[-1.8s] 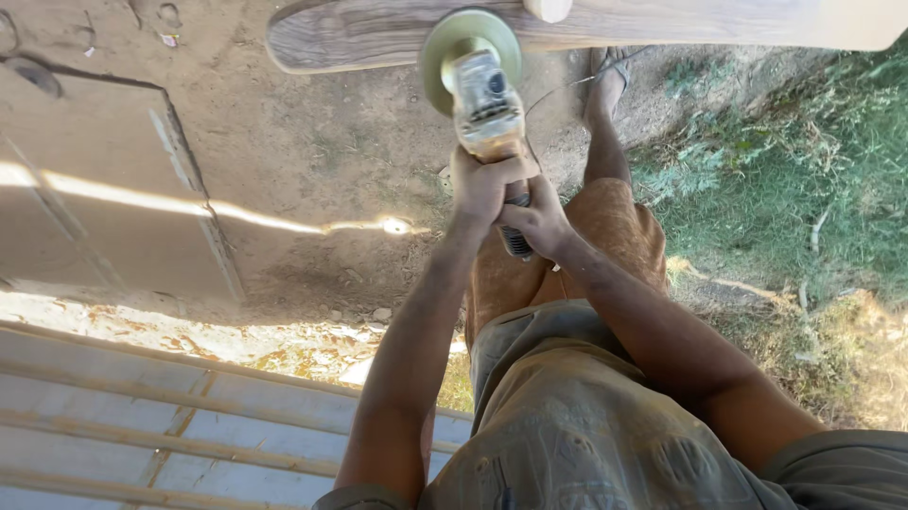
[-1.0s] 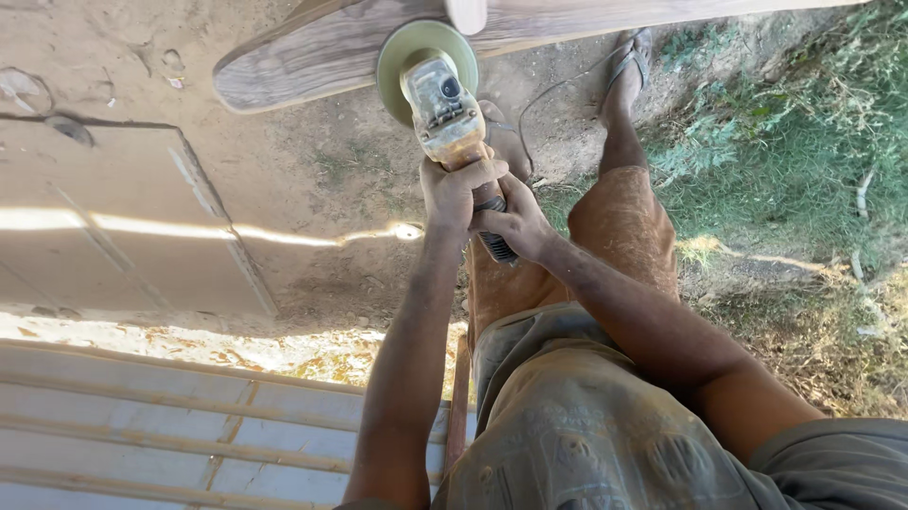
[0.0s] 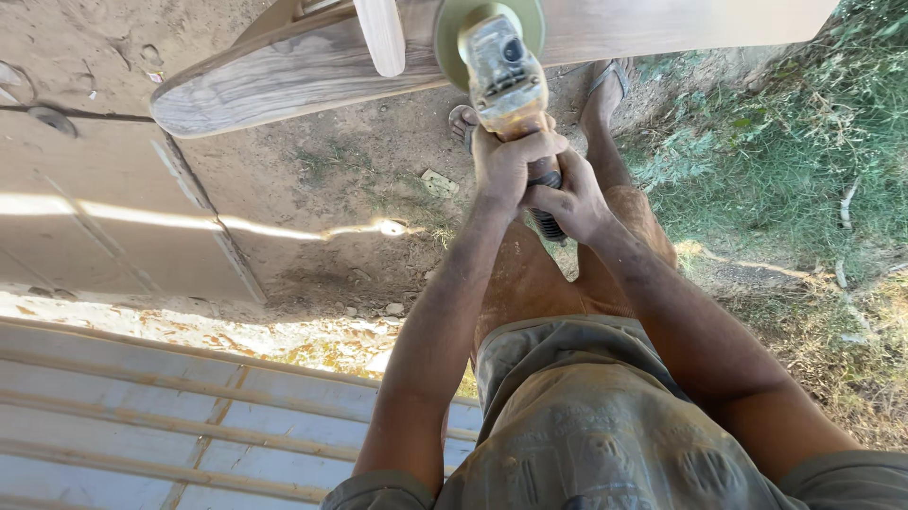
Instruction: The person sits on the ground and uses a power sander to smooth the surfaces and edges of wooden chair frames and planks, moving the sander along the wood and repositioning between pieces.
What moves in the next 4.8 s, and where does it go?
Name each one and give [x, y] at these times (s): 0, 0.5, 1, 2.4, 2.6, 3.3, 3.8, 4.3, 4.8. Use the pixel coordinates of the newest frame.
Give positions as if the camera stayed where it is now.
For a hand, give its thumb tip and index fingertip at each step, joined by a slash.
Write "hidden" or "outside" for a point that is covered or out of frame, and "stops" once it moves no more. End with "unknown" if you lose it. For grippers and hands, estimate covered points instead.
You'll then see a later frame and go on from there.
yellow corded disc sander: [512, 109] [659, 92] [550, 80] [799, 118] [776, 90] [679, 95] [594, 115] [491, 147] [749, 147]
left hand: [557, 138]/[545, 122] [696, 128]/[682, 102] [603, 121]/[597, 94] [834, 161]/[790, 112] [826, 128]/[804, 92] [699, 139]/[699, 117] [612, 160]/[612, 133] [540, 182]/[534, 141] [775, 182]/[758, 148]
right hand: [524, 198]/[524, 162] [638, 175]/[628, 153] [572, 167]/[571, 119] [782, 184]/[739, 166] [748, 155]/[717, 142] [665, 158]/[644, 127] [587, 175]/[570, 142] [515, 214]/[517, 163] [717, 209]/[697, 193]

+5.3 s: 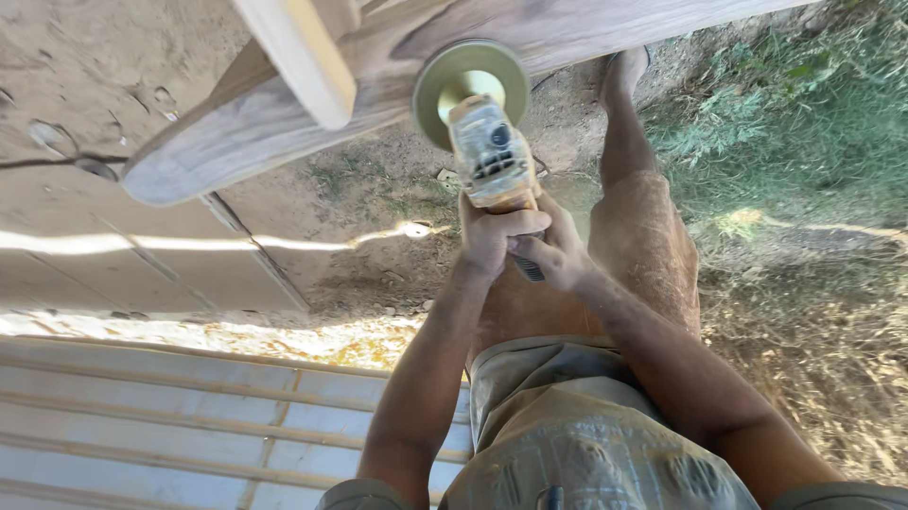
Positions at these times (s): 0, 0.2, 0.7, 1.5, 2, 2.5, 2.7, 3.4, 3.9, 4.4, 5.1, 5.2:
yellow corded disc sander: [497, 176] [436, 197] [511, 151] [477, 199] [376, 105] [318, 64] [329, 53] [321, 38] [349, 32] [337, 25] [392, 10] [394, 8]
left hand: [534, 218]/[527, 179] [483, 236]/[476, 203] [542, 207]/[532, 175] [505, 231]/[493, 205] [390, 103]/[387, 95] [324, 57]/[325, 50] [338, 43]/[339, 38] [333, 31]/[334, 23] [366, 22]/[361, 20] [360, 19]/[353, 17] [415, 16]/[409, 12] [420, 15]/[415, 15]
right hand: [510, 241]/[505, 192] [470, 259]/[471, 211] [518, 226]/[512, 205] [516, 251]/[508, 221] [413, 138]/[403, 118] [357, 92]/[344, 73] [368, 82]/[358, 65] [366, 66]/[362, 53] [374, 70]/[363, 52] [352, 61]/[351, 44] [408, 47]/[410, 42] [409, 48]/[413, 44]

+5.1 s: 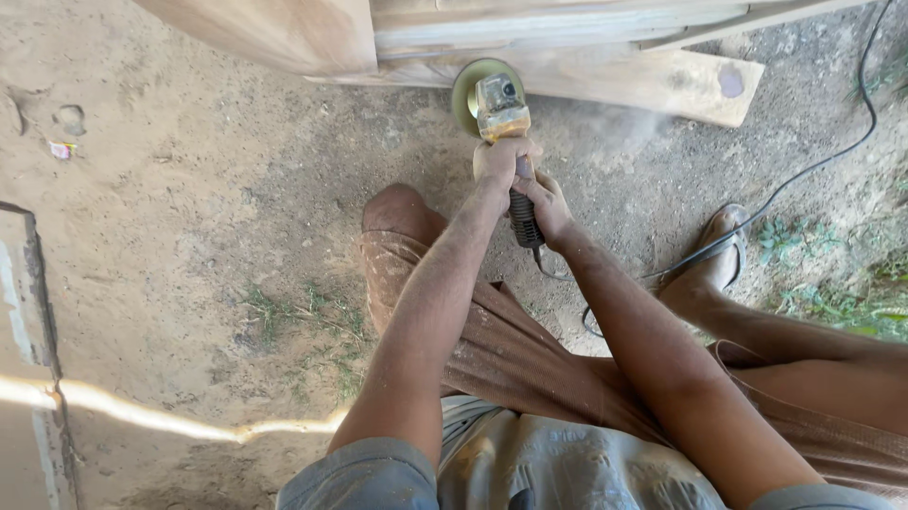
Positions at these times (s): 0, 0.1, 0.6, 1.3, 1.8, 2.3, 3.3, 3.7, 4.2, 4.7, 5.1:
yellow corded disc sander: [505, 132] [508, 131] [526, 122] [503, 107] [545, 113] [512, 112] [661, 123] [699, 121] [695, 150] [691, 175] [748, 135]
left hand: [532, 147]/[521, 142] [535, 149]/[524, 149] [550, 146]/[540, 137] [533, 124]/[515, 115] [566, 131]/[556, 128] [530, 124]/[520, 120] [684, 139]/[668, 134] [731, 134]/[711, 131] [727, 150]/[702, 146] [716, 202]/[690, 192] [773, 155]/[752, 150]
right hand: [514, 174]/[504, 177] [516, 175]/[507, 180] [510, 156]/[495, 161] [513, 147]/[513, 141] [548, 153]/[536, 156] [526, 153]/[517, 143] [662, 162]/[640, 165] [700, 157]/[676, 162] [724, 186]/[700, 193] [684, 209]/[656, 204] [741, 157]/[707, 161]

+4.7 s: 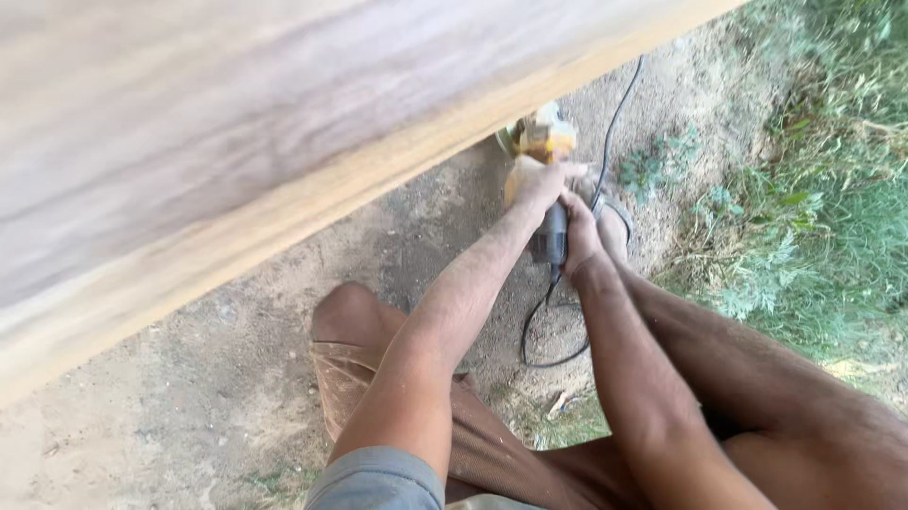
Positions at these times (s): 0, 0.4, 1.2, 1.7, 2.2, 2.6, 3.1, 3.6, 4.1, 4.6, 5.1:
yellow corded disc sander: [548, 150] [569, 84] [503, 113] [557, 87] [504, 120] [522, 117] [526, 124] [488, 153] [434, 183] [330, 226] [348, 233]
left hand: [586, 166]/[560, 164] [605, 91]/[585, 94] [541, 121]/[525, 112] [591, 102]/[587, 94] [538, 132]/[519, 130] [562, 128]/[548, 118] [562, 142]/[551, 138] [521, 171]/[504, 162] [474, 192]/[453, 191] [373, 228]/[357, 222] [394, 228]/[374, 231]
right hand: [562, 188]/[535, 196] [576, 111]/[551, 129] [515, 145]/[501, 157] [560, 115]/[539, 127] [513, 156]/[498, 169] [538, 152]/[521, 161] [531, 157]/[511, 172] [497, 189]/[479, 199] [445, 219]/[436, 227] [353, 266]/[355, 261] [381, 272]/[382, 251]

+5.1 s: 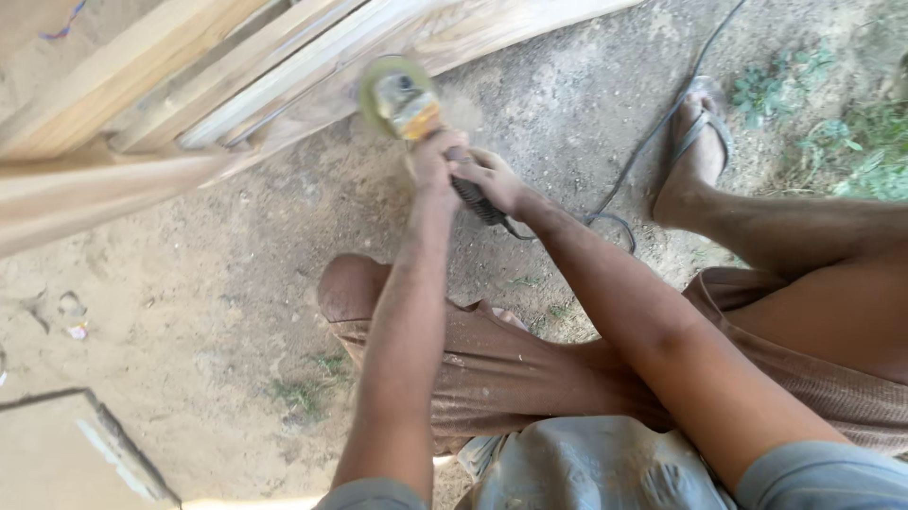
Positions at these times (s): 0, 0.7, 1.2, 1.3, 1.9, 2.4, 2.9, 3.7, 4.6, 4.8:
yellow corded disc sander: [418, 123] [481, 119] [425, 100] [455, 79] [494, 57] [441, 69] [336, 144] [328, 167] [447, 113] [560, 78]
left hand: [462, 122]/[443, 123] [511, 134]/[501, 115] [467, 97]/[449, 97] [496, 83]/[477, 80] [531, 81]/[522, 74] [479, 91]/[474, 87] [375, 139]/[370, 134] [364, 161]/[355, 153] [492, 110]/[474, 111] [607, 86]/[589, 78]
right hand: [445, 162]/[444, 151] [480, 173]/[469, 167] [463, 150]/[474, 135] [482, 132]/[481, 129] [492, 105]/[486, 119] [437, 119]/[432, 124] [351, 190]/[357, 178] [358, 213]/[362, 201] [466, 158]/[458, 147] [560, 128]/[550, 128]

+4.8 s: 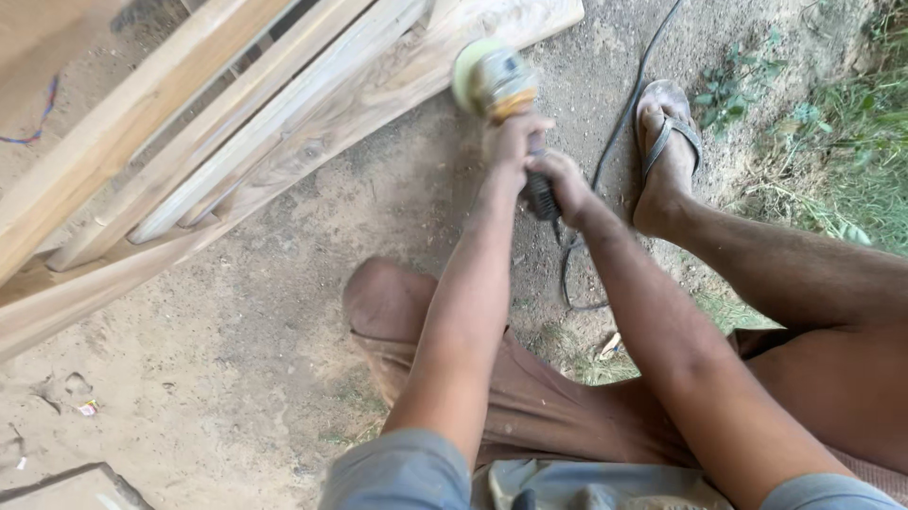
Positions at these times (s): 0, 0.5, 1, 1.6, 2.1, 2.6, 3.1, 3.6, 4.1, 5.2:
yellow corded disc sander: [511, 103] [573, 113] [369, 270] [460, 258] [414, 261] [362, 264] [393, 299] [539, 217] [327, 294] [554, 202]
left hand: [556, 105]/[538, 99] [597, 147]/[584, 141] [418, 265]/[404, 255] [346, 205]/[359, 201] [430, 164]/[427, 169] [358, 234]/[350, 232] [358, 235]/[346, 233] [472, 112]/[448, 123] [377, 273]/[364, 260] unknown
right hand: [519, 150]/[512, 151] [552, 155]/[537, 151] [411, 328]/[406, 289] [390, 244]/[396, 227] [460, 165]/[468, 167] [341, 309]/[327, 278] [349, 307]/[349, 303] [481, 149]/[487, 182] [382, 365]/[364, 318] [527, 177]/[531, 140]

